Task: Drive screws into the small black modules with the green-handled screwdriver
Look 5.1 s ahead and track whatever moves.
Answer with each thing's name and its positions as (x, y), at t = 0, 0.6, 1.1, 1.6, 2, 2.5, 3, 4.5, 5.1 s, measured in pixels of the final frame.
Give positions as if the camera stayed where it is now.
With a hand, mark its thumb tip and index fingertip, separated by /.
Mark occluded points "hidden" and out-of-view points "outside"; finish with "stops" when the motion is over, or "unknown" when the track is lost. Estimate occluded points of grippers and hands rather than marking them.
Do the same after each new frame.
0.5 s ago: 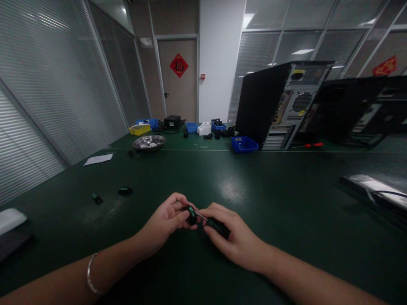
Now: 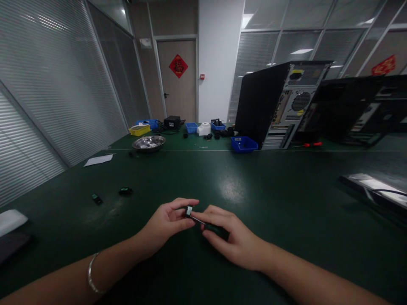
small black module: (188, 212) (189, 210) (188, 213) (189, 211) (189, 209) (192, 208) (196, 216) (188, 214) (186, 214)
left hand: (197, 224)/(199, 202) (193, 214)/(196, 205) (194, 219)/(196, 209) (196, 216)/(197, 207) (195, 214)/(196, 203) (189, 204)/(197, 202) (195, 216)/(199, 205) (193, 220)/(195, 209) (192, 219)/(195, 210)
right hand: (206, 234)/(188, 217) (207, 222)/(193, 209) (207, 224)/(191, 213) (207, 223)/(192, 212) (208, 223)/(193, 211) (206, 222)/(194, 212) (204, 225)/(191, 218) (207, 226)/(193, 221) (207, 225)/(194, 221)

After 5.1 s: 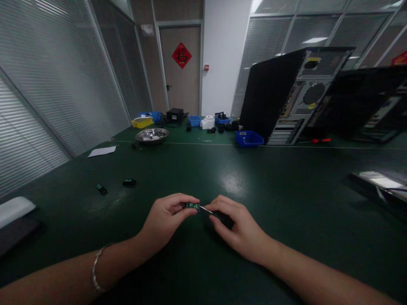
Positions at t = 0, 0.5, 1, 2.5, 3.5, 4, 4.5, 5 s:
green-handled screwdriver: (219, 216) (220, 217) (221, 214) (198, 193) (236, 204) (254, 209) (252, 232) (250, 232)
small black module: (191, 207) (197, 211) (196, 209) (182, 202) (178, 205) (125, 189) (111, 202) (111, 203)
left hand: (197, 212)/(200, 203) (200, 212)/(202, 204) (200, 212)/(200, 204) (186, 210)/(193, 197) (188, 212)/(194, 193) (126, 197)/(134, 190) (108, 209)/(114, 203) (107, 209)/(117, 199)
right hand: (212, 218)/(199, 214) (212, 220)/(202, 218) (214, 215)/(207, 216) (187, 204)/(187, 197) unknown

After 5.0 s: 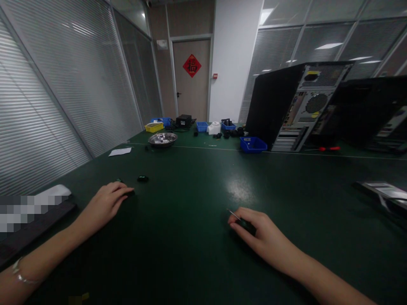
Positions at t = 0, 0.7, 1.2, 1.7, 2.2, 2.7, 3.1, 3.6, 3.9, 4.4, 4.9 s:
green-handled screwdriver: (244, 223) (143, 174) (207, 212) (229, 217) stops
small black module: (142, 179) (142, 178) (196, 216) (203, 217) stops
left hand: (126, 198)/(134, 191) (127, 195)/(130, 191) (119, 196)/(130, 190) (116, 193)/(128, 193) (117, 194)/(131, 193) (116, 194)/(131, 195) (115, 196)/(130, 195) (111, 202)/(125, 197) (114, 207)/(125, 198) (118, 205)/(124, 197) (121, 203)/(126, 197)
right hand: (233, 225)/(229, 229) (141, 180)/(142, 174) (200, 219)/(199, 212) (224, 221)/(216, 214) (224, 222)/(215, 216) stops

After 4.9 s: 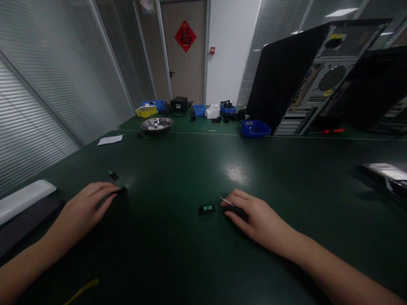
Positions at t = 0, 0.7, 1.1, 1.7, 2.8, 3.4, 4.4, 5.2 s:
green-handled screwdriver: (236, 209) (235, 209) (237, 209) (237, 209) (180, 208) (180, 212) (184, 206) (180, 212)
small black module: (120, 191) (119, 191) (119, 191) (119, 193) (170, 206) (168, 214) (165, 216) hidden
left hand: (113, 198)/(119, 190) (111, 199)/(120, 191) (120, 194)/(117, 186) (121, 196)/(122, 187) (176, 229)/(172, 200) (177, 221)/(177, 201) (176, 220)/(177, 193) (173, 213)/(175, 193)
right hand: (229, 213)/(222, 210) (230, 213)/(221, 210) (230, 213)/(221, 210) (230, 214)/(221, 211) (177, 213)/(168, 209) (180, 217)/(168, 214) (181, 214)/(171, 208) (177, 219)/(166, 210)

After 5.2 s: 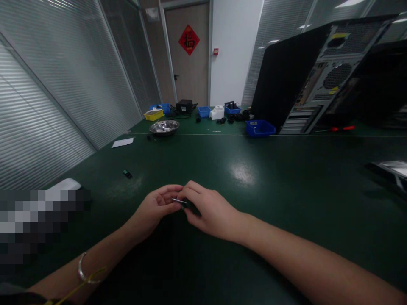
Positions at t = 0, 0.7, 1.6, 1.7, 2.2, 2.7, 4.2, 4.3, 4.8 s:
green-handled screwdriver: (189, 205) (188, 207) (189, 206) (190, 203) (200, 187) (261, 200) (254, 206) (254, 205) (243, 194)
small black module: hidden hidden hidden (179, 201) (176, 200) (119, 162) (141, 160) stops
small black module: (127, 174) (127, 174) (127, 174) (127, 174) (127, 174) (127, 174) (136, 164) (136, 164) (141, 163)
left hand: (183, 207)/(184, 189) (183, 208)/(184, 192) (184, 206)/(183, 191) (182, 205)/(180, 190) (178, 204)/(174, 189) (119, 156)/(119, 154) (144, 167)/(146, 164) (144, 168)/(146, 161) (220, 219)/(221, 193)
right hand: (187, 211)/(177, 203) (187, 212)/(179, 204) (186, 212)/(176, 200) (186, 210)/(177, 197) (191, 191)/(182, 180) (249, 197)/(241, 196) (244, 205)/(236, 206) (245, 206)/(236, 206) (231, 191)/(224, 189)

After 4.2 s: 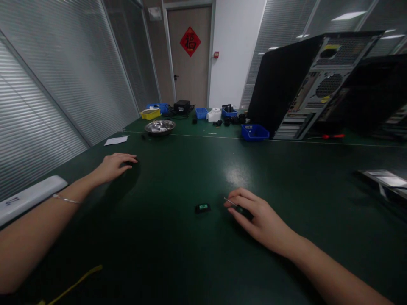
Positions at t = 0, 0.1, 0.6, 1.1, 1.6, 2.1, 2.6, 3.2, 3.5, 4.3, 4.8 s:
green-handled screwdriver: (241, 210) (241, 209) (231, 199) (225, 201) (221, 201) (225, 205) (226, 208) (227, 212) (227, 211) (226, 206) (225, 208)
small black module: (202, 208) (202, 208) (202, 208) (202, 207) (200, 202) (200, 199) stops
left hand: (135, 167)/(138, 163) (135, 167)/(137, 160) (206, 223)/(210, 196) (210, 219)/(215, 205) (208, 212)/(210, 206) (208, 206)/(211, 199) (207, 204)/(210, 198) (207, 209)/(209, 202) (207, 209)/(208, 202) (207, 207)/(209, 201) (206, 205)/(208, 200)
right hand: (231, 210)/(224, 210) (232, 210)/(223, 210) (219, 194)/(212, 193) (222, 205)/(215, 194) (218, 206)/(211, 196) (221, 209)/(216, 200) (222, 212)/(209, 200) (221, 211)/(207, 203) (220, 212)/(206, 203) (221, 208)/(209, 198) (220, 211)/(208, 202)

